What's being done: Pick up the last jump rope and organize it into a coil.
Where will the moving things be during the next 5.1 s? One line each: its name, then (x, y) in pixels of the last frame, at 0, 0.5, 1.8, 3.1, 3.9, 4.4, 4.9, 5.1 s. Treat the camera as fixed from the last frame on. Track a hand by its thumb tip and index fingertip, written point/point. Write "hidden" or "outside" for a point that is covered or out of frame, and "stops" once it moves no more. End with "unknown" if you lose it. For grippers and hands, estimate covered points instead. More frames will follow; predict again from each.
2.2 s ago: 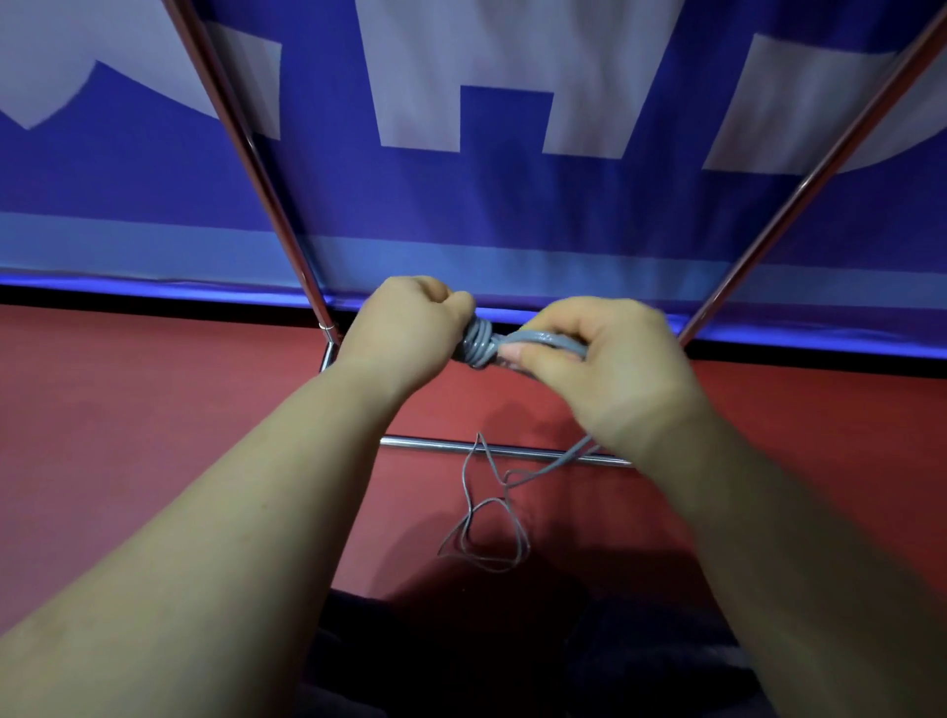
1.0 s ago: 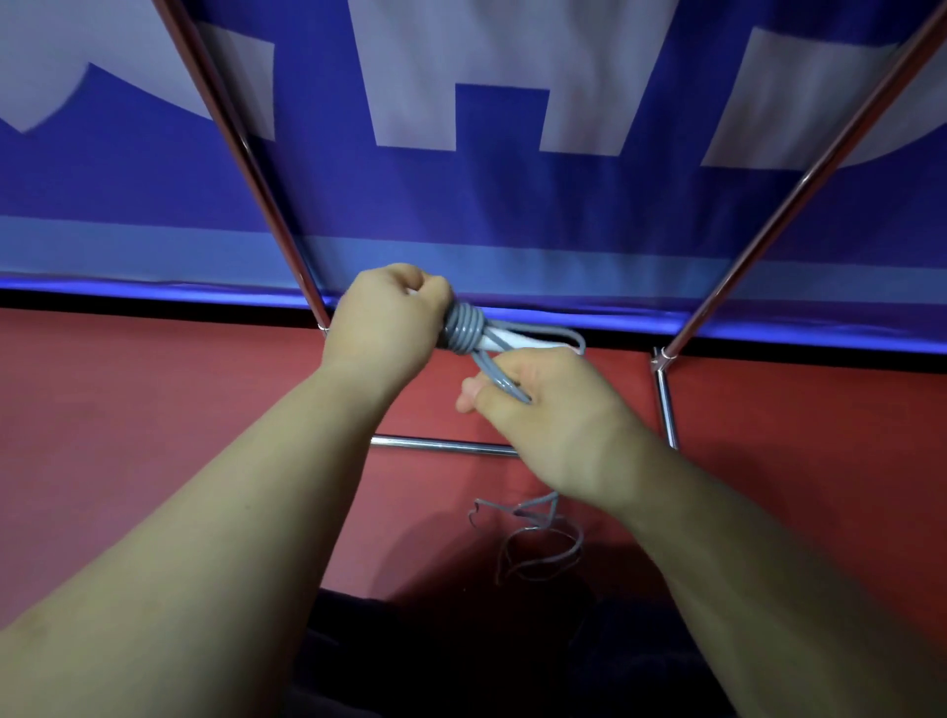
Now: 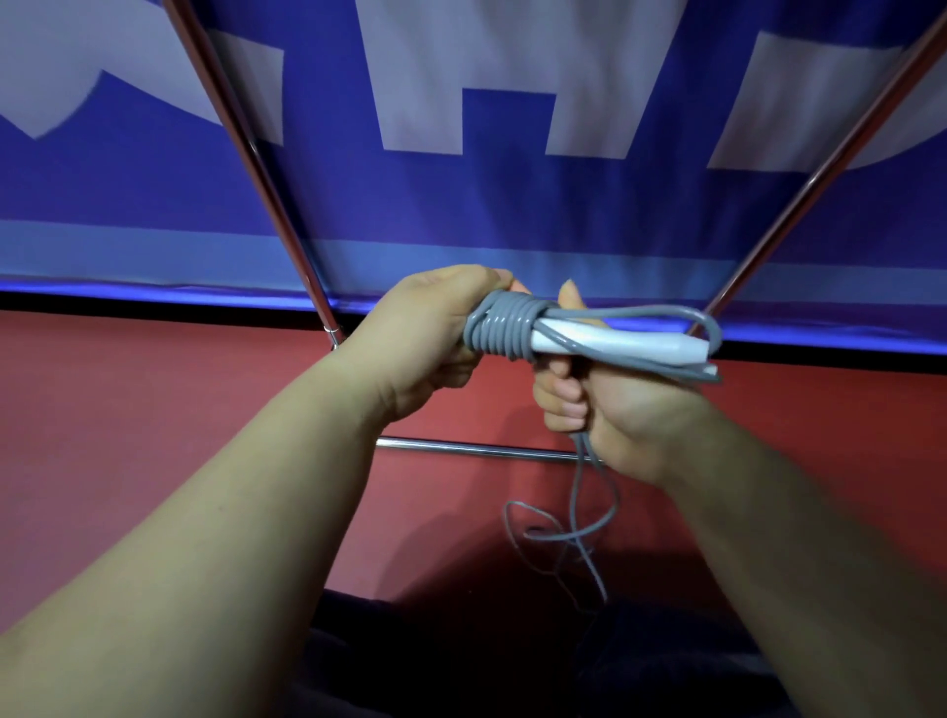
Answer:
grey jump rope with white handles: (525, 329) (486, 319) (514, 299) (505, 307) (483, 320) (480, 344) (507, 295) (501, 298)
left hand: (501, 293)/(509, 321) (441, 274)/(437, 311) (479, 296)/(454, 305) (472, 274)/(481, 298) (445, 257)/(448, 285) (477, 275)/(478, 309) (469, 291)/(449, 303) (453, 299)/(437, 306)
right hand: (549, 283)/(554, 374) (477, 373)/(499, 408) (558, 308)/(565, 341) (564, 285)/(569, 339) (511, 348)/(536, 355) (533, 353)/(549, 408) (567, 306)/(557, 304) (549, 268)/(528, 312)

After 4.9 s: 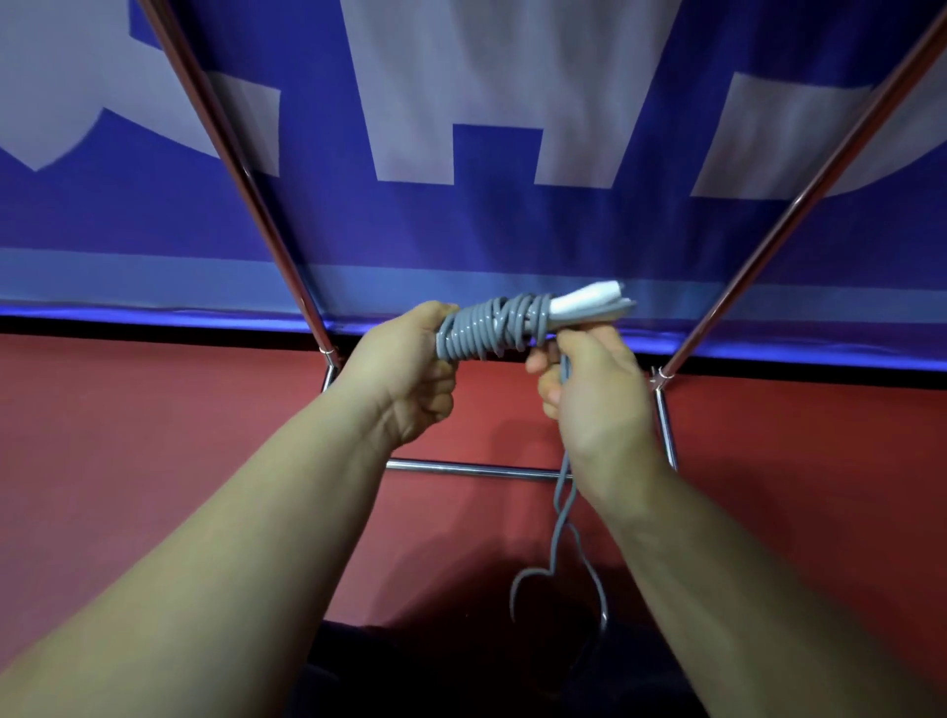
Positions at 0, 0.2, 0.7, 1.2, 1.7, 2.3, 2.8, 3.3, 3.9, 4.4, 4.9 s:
grey jump rope with white handles: (496, 327) (490, 331) (516, 308) (483, 351) (432, 295) (532, 448) (521, 346) (463, 342) (537, 455) (505, 328) (492, 366)
left hand: (460, 323)/(440, 336) (444, 331)/(428, 340) (470, 252)/(477, 293) (489, 422)/(500, 403) (463, 338)/(454, 324) (511, 488)/(529, 449) (537, 423)/(537, 383) (479, 394)/(468, 364) (518, 521)/(535, 479) (529, 383)/(523, 356) (502, 415)/(496, 391)
right hand: (555, 337)/(544, 337) (536, 303)/(516, 345) (566, 288)/(593, 341) (510, 319)/(540, 378) (519, 350)/(490, 360) (535, 404)/(561, 406) (579, 347)/(585, 356) (545, 366)/(570, 394) (555, 380)/(587, 402) (574, 324)/(566, 356) (561, 347)/(572, 391)

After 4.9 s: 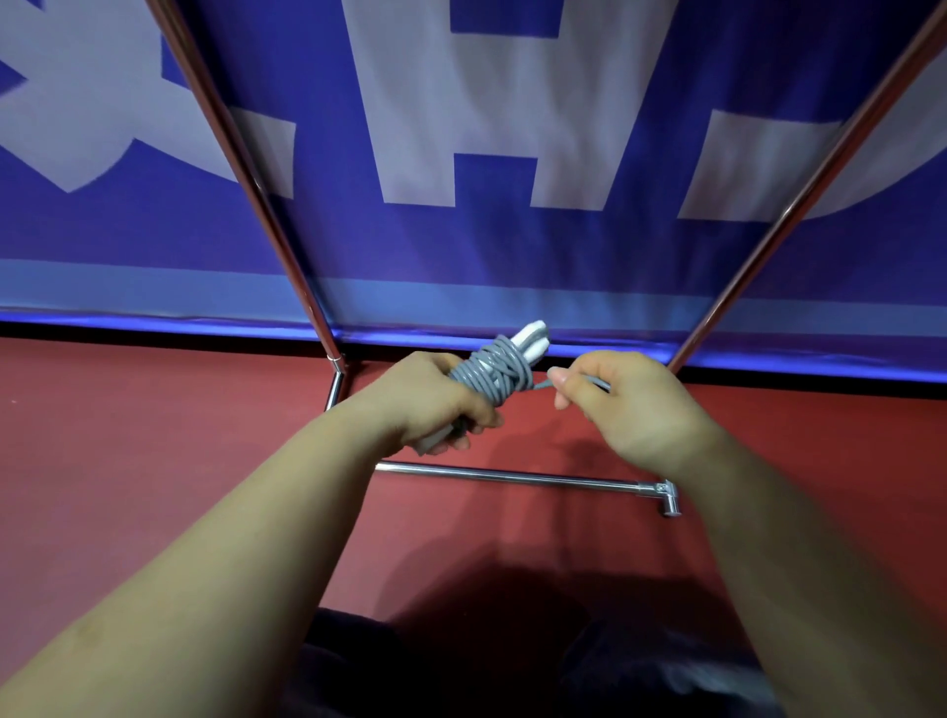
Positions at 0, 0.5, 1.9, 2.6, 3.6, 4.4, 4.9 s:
grey jump rope with white handles: (485, 380) (496, 452) (552, 408) hidden hidden hidden hidden
left hand: (495, 425)/(489, 403) (478, 509)/(478, 487) (560, 400)/(616, 415) unknown
right hand: (548, 364)/(558, 404) (526, 388)/(558, 428) (604, 292)/(548, 331) unknown

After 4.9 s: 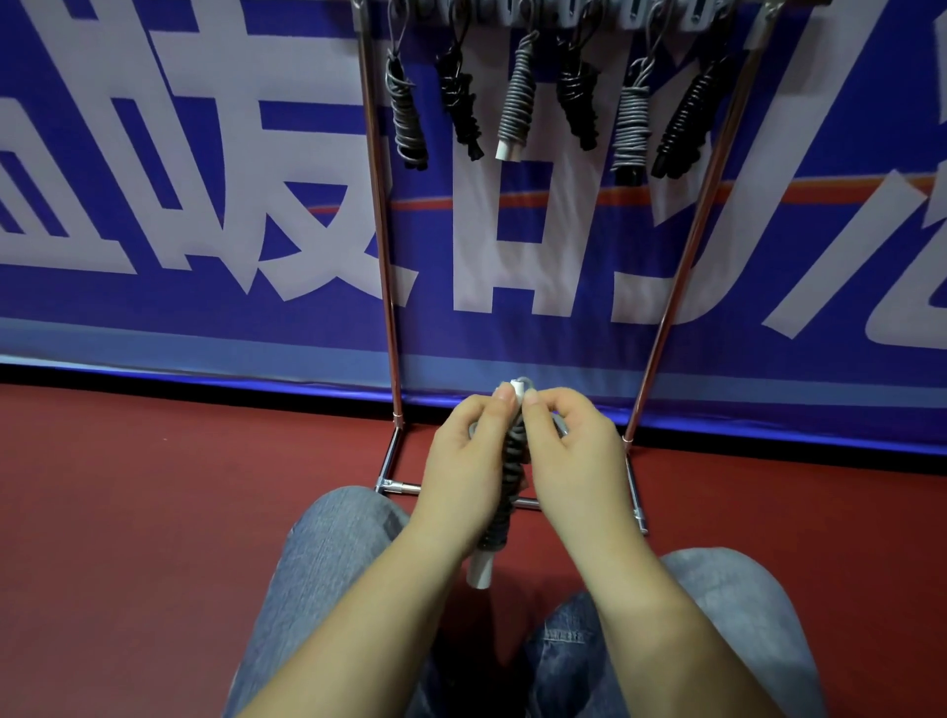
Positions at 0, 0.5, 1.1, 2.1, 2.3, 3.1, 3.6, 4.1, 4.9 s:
grey jump rope with white handles: (505, 477) (476, 486) (470, 500) (478, 505) (471, 501) (462, 451) (467, 450) (475, 452) (568, 414)
left hand: (512, 383)/(537, 418) (470, 381)/(508, 433) (484, 386)/(510, 446) (498, 394)/(526, 457) (501, 394)/(519, 441) (515, 424)/(494, 444) (523, 437)/(505, 417) (518, 447)/(520, 440) (614, 332)/(620, 359)
right hand: (521, 384)/(515, 413) (493, 426)/(502, 381) (472, 461)/(461, 417) (496, 417)/(497, 401) (496, 417)/(476, 385) (498, 419)/(508, 407) (534, 402)/(516, 404) (581, 376)/(568, 398) (627, 262)/(612, 314)

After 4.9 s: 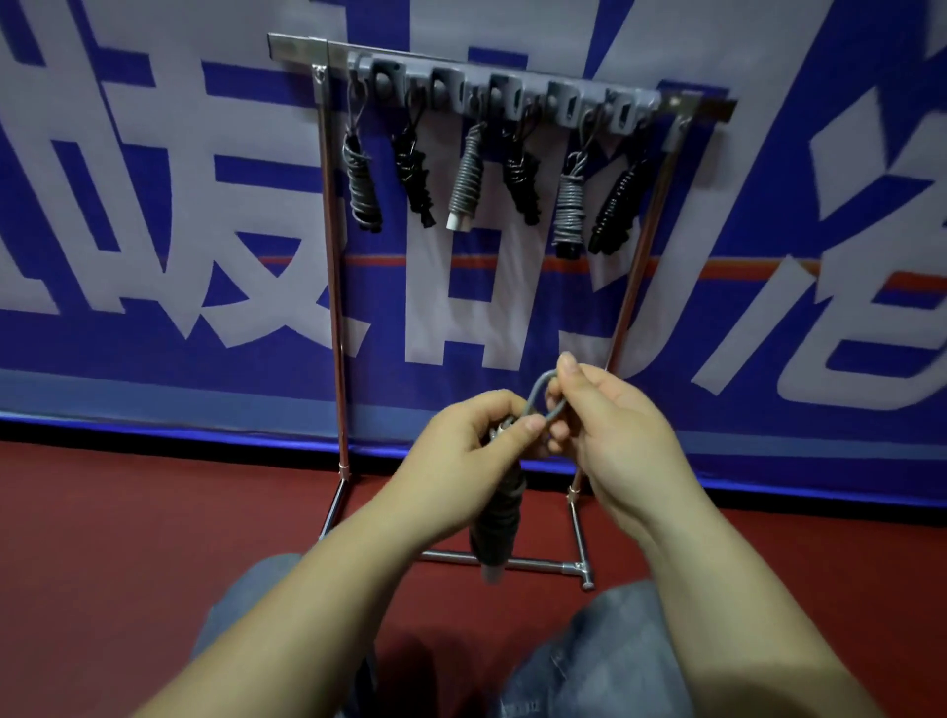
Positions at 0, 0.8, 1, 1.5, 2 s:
grey jump rope with white handles: (502, 496) (659, 234) (653, 212) (653, 205) (627, 196)
left hand: (544, 415)/(549, 443) (669, 143)/(678, 167) (660, 116)/(670, 143) (646, 115)/(660, 136) (649, 135)/(654, 153)
right hand: (556, 351)/(542, 400) (671, 148)/(655, 144) (664, 124)/(646, 130) (662, 120)/(647, 143) (646, 141)/(636, 148)

